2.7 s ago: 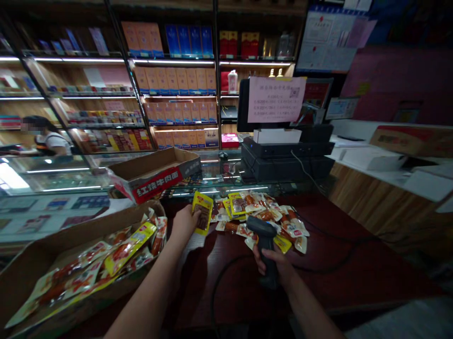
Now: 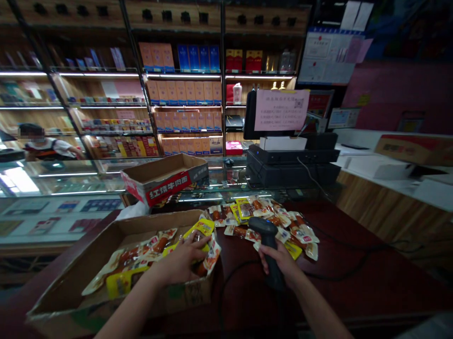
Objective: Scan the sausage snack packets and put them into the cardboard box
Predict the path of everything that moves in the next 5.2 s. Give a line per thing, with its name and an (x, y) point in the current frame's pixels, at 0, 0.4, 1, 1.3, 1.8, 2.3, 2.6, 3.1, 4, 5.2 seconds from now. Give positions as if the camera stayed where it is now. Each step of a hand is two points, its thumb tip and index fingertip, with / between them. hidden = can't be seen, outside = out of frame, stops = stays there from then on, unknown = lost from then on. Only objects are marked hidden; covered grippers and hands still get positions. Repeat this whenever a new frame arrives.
dark gray barcode scanner: (269, 247) (278, 247) (272, 251) (272, 250) (278, 251) (275, 248) (275, 250) (244, 248) (251, 244) (276, 233)
long brown cardboard box: (127, 271) (129, 261) (137, 255) stops
yellow snack packet: (199, 232) (180, 216) stops
white sausage snack packet: hidden (216, 216) (215, 209) (218, 206) (234, 220) (234, 220) (233, 219) (173, 209) hidden hidden
left hand: (201, 281)/(207, 266) (198, 233)/(200, 223) (224, 216)/(214, 207) (226, 211)/(218, 210) (234, 229)/(232, 218) (233, 228)/(231, 219) (235, 228)/(232, 217) (177, 217)/(172, 213) (191, 200)/(187, 198) unknown
right hand: (258, 243)/(260, 242) (268, 244)/(267, 240) (266, 248)/(262, 243) (266, 249)/(262, 243) (271, 248)/(267, 245) (266, 246)/(264, 242) (267, 248)/(265, 247) (236, 245)/(234, 239) (243, 239)/(244, 238) (268, 226)/(269, 232)

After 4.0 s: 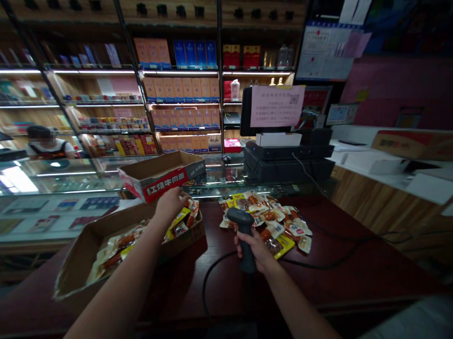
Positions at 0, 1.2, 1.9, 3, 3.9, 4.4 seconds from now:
dark gray barcode scanner: (245, 236) (270, 225) (284, 229) (273, 224) (223, 231) (272, 234)
white sausage snack packet: hidden hidden (252, 196) (237, 199) (176, 207) hidden
right hand: (237, 231)/(238, 231) (262, 219)/(263, 225) (276, 222)/(275, 223) (263, 219)/(265, 223) (212, 227)/(214, 224) (264, 229)/(263, 228)

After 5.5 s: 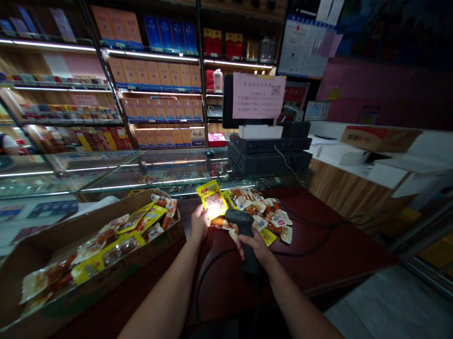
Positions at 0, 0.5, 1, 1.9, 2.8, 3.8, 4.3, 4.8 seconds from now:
dark gray barcode scanner: (246, 237) (247, 235) (207, 234) (250, 228) (242, 238) (241, 239) (212, 233) (203, 234)
yellow snack packet: (213, 200) (210, 195) (182, 204) (127, 224) stops
yellow snack packet: hidden hidden (217, 207) (223, 203) (209, 203) (208, 204) (157, 195) (138, 214)
right hand: (239, 235)/(237, 235) (239, 232)/(240, 234) (199, 233)/(199, 227) (244, 225)/(244, 230) (236, 237)/(234, 234) (234, 238)/(233, 236) (206, 232)/(202, 227) (195, 235)/(194, 229)

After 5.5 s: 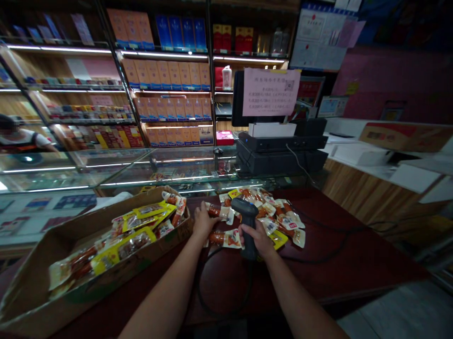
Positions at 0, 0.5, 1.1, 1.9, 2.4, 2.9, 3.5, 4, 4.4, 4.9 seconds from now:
dark gray barcode scanner: (248, 226) (249, 225) (249, 226) (227, 221) (228, 225) (254, 229) (245, 240) (248, 237) stops
white sausage snack packet: (220, 213) (213, 203) (213, 203) (156, 198) (137, 220) stops
white sausage snack packet: (222, 239) (222, 239) (222, 239) (222, 239) (222, 239) (223, 236) (215, 215) (215, 214) (211, 209) (216, 206)
left hand: (220, 217)/(205, 202) (207, 205)/(202, 202) (206, 203)/(201, 202) (155, 197)/(150, 195) (168, 212)/(165, 202) (219, 243)/(217, 230) (210, 218)/(210, 211) (221, 225)/(221, 215) (218, 216)/(221, 213) (207, 210)/(208, 207)
right hand: (241, 224)/(238, 221) (242, 222)/(241, 219) (241, 222)/(242, 221) (219, 219)/(218, 218) (220, 224)/(220, 221) (247, 229)/(248, 231) (240, 239)/(234, 231) stops

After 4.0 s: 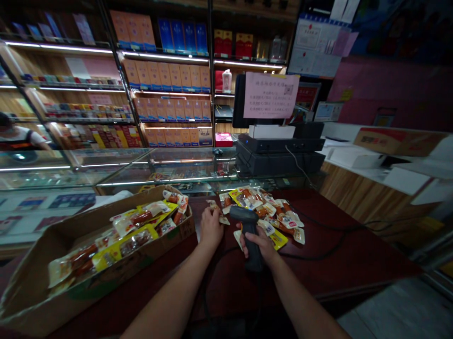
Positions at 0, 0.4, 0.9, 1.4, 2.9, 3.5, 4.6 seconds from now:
dark gray barcode scanner: (250, 234) (250, 235) (250, 235) (257, 230) (218, 230) (269, 225) (260, 232)
white sausage snack packet: (217, 213) (212, 208) (218, 205) (218, 204) (71, 255) hidden hidden
white sausage snack packet: (226, 200) (226, 200) hidden hidden hidden (226, 202) (220, 212)
left hand: (222, 224)/(222, 214) (219, 216)/(222, 213) (208, 209)/(210, 206) (206, 207)/(207, 206) (116, 207)/(87, 198) (229, 201)/(222, 201) (224, 220)/(217, 212)
right hand: (245, 233)/(239, 227) (246, 233)/(240, 227) (245, 234)/(240, 228) (249, 226)/(251, 232) (209, 231)/(207, 222) (261, 222)/(260, 229) (253, 230)/(253, 235)

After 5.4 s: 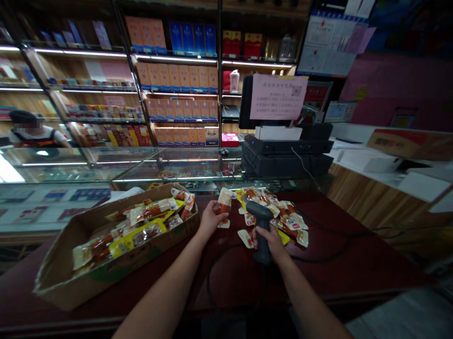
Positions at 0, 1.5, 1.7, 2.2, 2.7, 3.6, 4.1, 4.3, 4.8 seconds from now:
dark gray barcode scanner: (263, 229) (277, 222) (276, 222) (273, 224) (263, 233) (256, 224) (221, 223) (236, 223) (304, 220)
yellow snack packet: (246, 197) (245, 197) (244, 195) (235, 200) (223, 199) (207, 187) (153, 203) stops
left hand: (228, 213)/(220, 205) (246, 200)/(242, 203) (246, 199)/(240, 199) (233, 195)/(230, 197) (223, 201)/(221, 201) (202, 190)/(201, 190) unknown
right hand: (255, 226)/(256, 232) (271, 219)/(271, 223) (268, 219)/(269, 224) (266, 221)/(265, 229) (257, 231)/(254, 228) (250, 224)/(246, 220) (214, 224)/(210, 220) (229, 223)/(225, 216) (293, 220)/(291, 217)

